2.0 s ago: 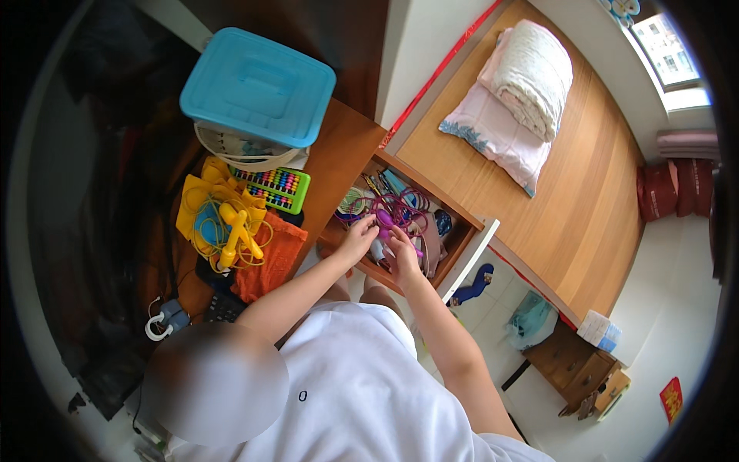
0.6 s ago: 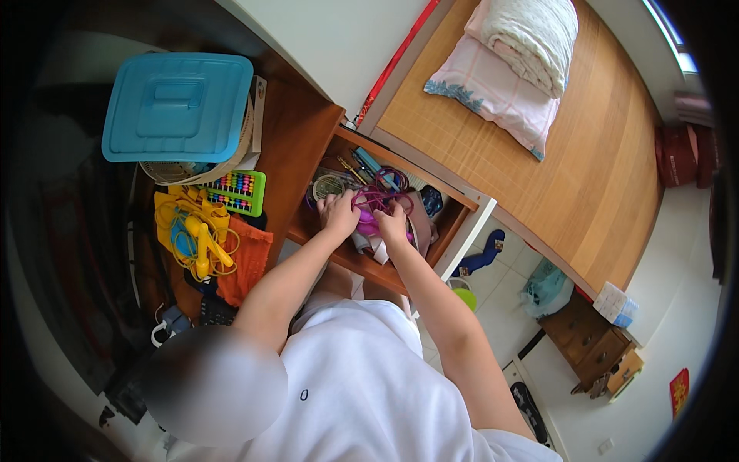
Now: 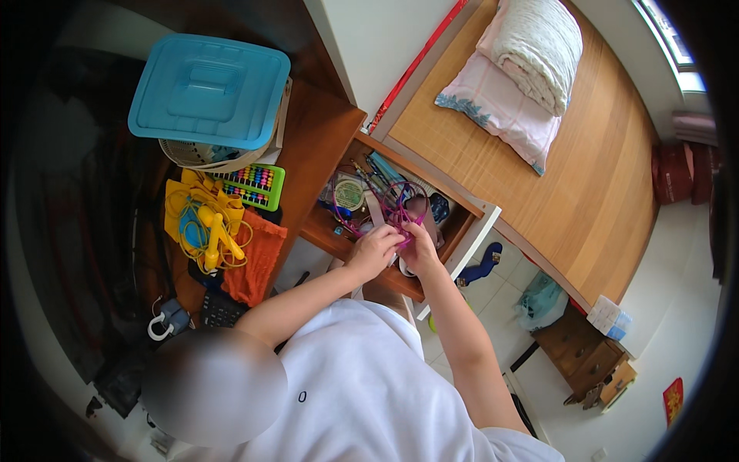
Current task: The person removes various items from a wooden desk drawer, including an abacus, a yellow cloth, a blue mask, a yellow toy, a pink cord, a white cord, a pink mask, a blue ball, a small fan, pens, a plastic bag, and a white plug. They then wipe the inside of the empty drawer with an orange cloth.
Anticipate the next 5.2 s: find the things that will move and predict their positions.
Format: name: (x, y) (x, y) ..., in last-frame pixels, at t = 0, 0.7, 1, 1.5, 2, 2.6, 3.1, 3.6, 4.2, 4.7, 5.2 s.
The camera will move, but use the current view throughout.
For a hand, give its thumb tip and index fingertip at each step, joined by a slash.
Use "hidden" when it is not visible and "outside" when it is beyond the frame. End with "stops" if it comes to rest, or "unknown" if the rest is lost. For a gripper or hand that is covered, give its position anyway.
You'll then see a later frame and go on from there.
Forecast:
pink jump rope: (402, 219) (403, 240) (396, 245) (379, 277) (391, 328) (391, 245) (348, 242) (207, 235) (171, 249) (190, 230) (197, 228)
left hand: (396, 247)/(402, 238) (374, 258)/(375, 236) (370, 266)/(360, 224) (370, 237)/(383, 213) (396, 225)/(397, 213) (381, 241)/(391, 244) (341, 288)/(316, 218) (288, 282)/(215, 253) (181, 272)/(148, 272) (200, 265)/(181, 243) (210, 267)/(186, 245)
right hand: (406, 221)/(407, 212) (423, 241)/(421, 223) (423, 244)/(420, 225) (406, 286)/(408, 268) (424, 343)/(428, 327) (386, 261)/(392, 247) (362, 269)/(360, 267) (175, 265)/(178, 268) (173, 237)/(173, 244) (187, 223)/(194, 213) (203, 229)/(215, 218)

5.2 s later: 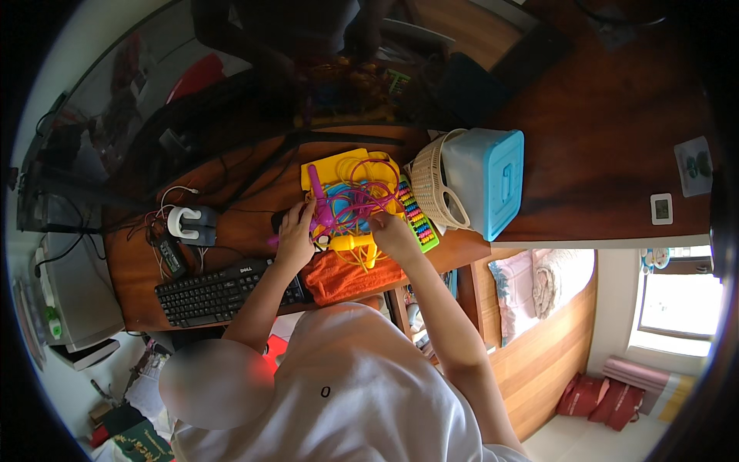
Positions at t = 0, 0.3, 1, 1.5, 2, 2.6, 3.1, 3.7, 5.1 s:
white ribbon: (417, 316) (417, 316) (417, 316) (417, 316) (409, 323) (406, 322) (405, 322) (417, 335) (440, 298)
left hand: (305, 235)/(313, 200) (308, 232)/(312, 196) (423, 279)/(432, 254) (438, 319)/(440, 311) (411, 321)/(409, 309) (400, 320)/(395, 309) (410, 332)/(400, 314) (429, 342)/(425, 340) (434, 317)/(443, 299)
right hand: (369, 219)/(374, 218) (375, 229)/(372, 227) (454, 263)/(431, 248) (454, 319)/(444, 308) (432, 340)/(442, 334) (425, 339)/(439, 333) (415, 338)/(421, 334) (420, 354)/(420, 342) (472, 306)/(458, 287)

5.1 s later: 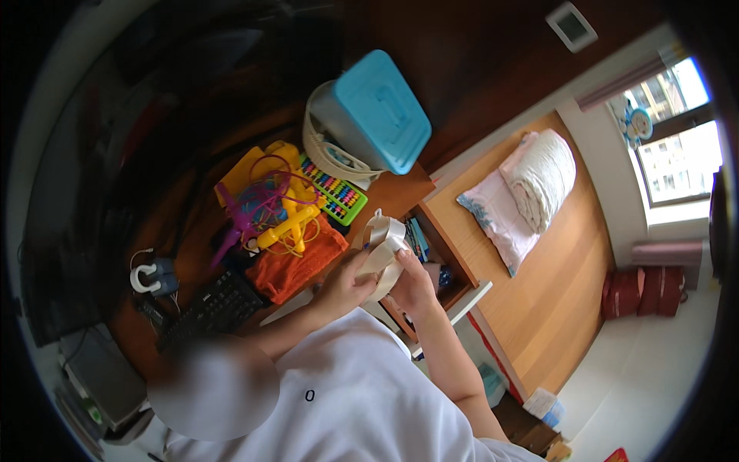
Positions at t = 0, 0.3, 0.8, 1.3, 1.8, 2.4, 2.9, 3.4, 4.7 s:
white ribbon: (382, 254) (314, 231) (232, 233) (254, 214) (247, 220) (242, 226) (236, 234) (230, 250) (236, 247)
bunch of pink and grey face masks: (431, 275) (431, 275) (431, 275) (431, 275) (431, 275) (431, 275) (431, 275) (431, 275) (418, 287)
left hand: (375, 276)/(378, 255) (316, 257)/(298, 231) (238, 244)/(224, 232) (248, 222)/(242, 214) (237, 232)/(229, 217) (234, 246)/(218, 225) (232, 257)/(211, 234) (218, 265)/(197, 247) (401, 286)/(399, 273)
right hand: (402, 250)/(387, 235) (314, 240)/(307, 216) (223, 242)/(224, 222) (277, 224)/(268, 199) (273, 236)/(260, 216) (267, 240)/(254, 216) (263, 241)/(251, 219) (245, 224)/(242, 222) (402, 300)/(411, 291)

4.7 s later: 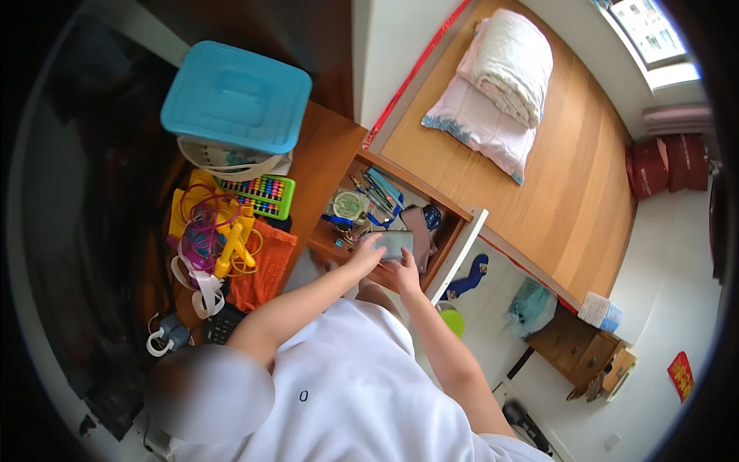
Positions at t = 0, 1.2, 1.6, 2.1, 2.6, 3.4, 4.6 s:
bunch of pink and grey face masks: (402, 243) (380, 243) (380, 249) (379, 249) (397, 256) (370, 258) (179, 256)
left hand: (383, 247)/(380, 233) (368, 239)/(361, 239) (358, 235)/(360, 244) (377, 246)/(373, 246) (398, 265)/(397, 253) (334, 241)/(371, 239) (207, 271)/(195, 254)
right hand: (390, 261)/(401, 246) (399, 254)/(395, 248) (392, 254)/(387, 247) (394, 241)/(394, 230) (414, 246)/(395, 252) (386, 257)/(382, 232) (175, 243)/(169, 227)

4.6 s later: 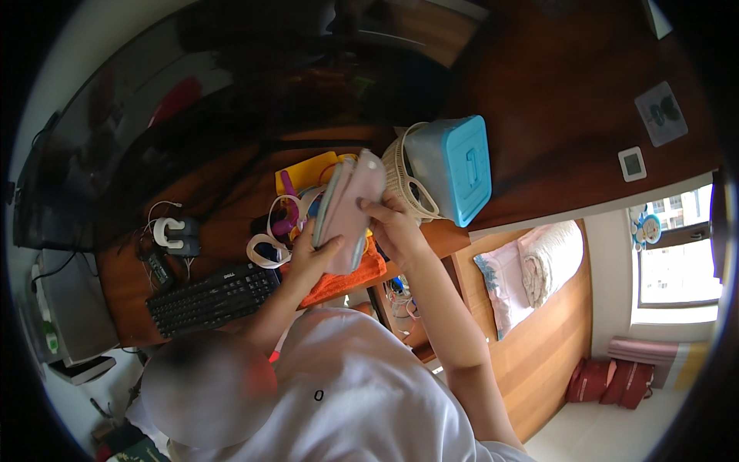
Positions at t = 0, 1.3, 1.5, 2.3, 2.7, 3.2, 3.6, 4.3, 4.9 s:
bunch of pink and grey face masks: (349, 211) (318, 215) stops
dark blue ball: (445, 321) (445, 321) (445, 321) (445, 321) (439, 322) (436, 324) (448, 282) (448, 231) (449, 230)
left hand: (342, 240)/(333, 216) (361, 243)/(370, 206) (406, 261)/(414, 240) (452, 315)/(443, 317) (443, 323)/(441, 313) (433, 325)/(434, 312) (437, 293)/(439, 272) (443, 245)/(443, 232) (432, 261)/(431, 243)
right hand: (366, 203)/(362, 185) (425, 231)/(397, 216) (444, 262)/(422, 246) (442, 325)/(436, 326) (433, 324)/(438, 327) (428, 329)/(435, 328) (443, 297)/(457, 282) (453, 242)/(454, 225) (458, 263)/(463, 249)

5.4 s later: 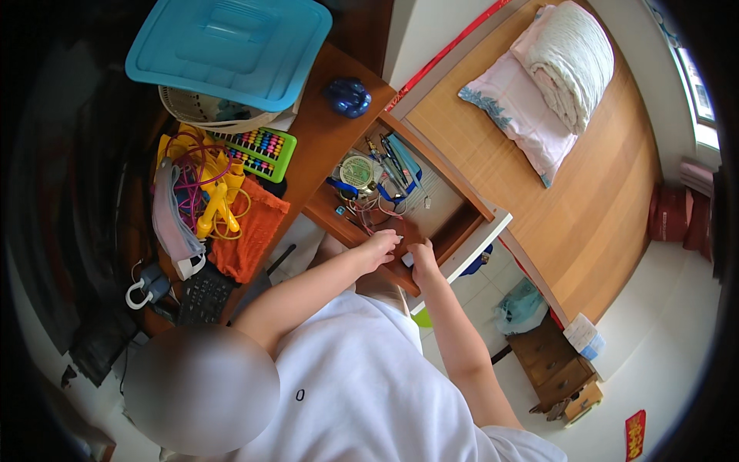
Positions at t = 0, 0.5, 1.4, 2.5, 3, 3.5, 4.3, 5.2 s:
small round green fan: (356, 172) (356, 172) (360, 174) (418, 214) (424, 240) (393, 254) (315, 150) (299, 123)
left hand: (399, 238)/(395, 230) (366, 207)/(360, 194) (348, 177)/(338, 171) (368, 211)/(370, 204) (389, 226)/(382, 183) (391, 225)/(402, 209) (292, 149)/(302, 141) (302, 147)/(298, 123)
right hand: (408, 245)/(417, 232) (394, 214)/(396, 198) (367, 202)/(373, 183) (426, 219)/(420, 211) (438, 241)/(429, 223) (422, 247)/(409, 218) (349, 147)/(347, 141) (343, 117)/(344, 99)

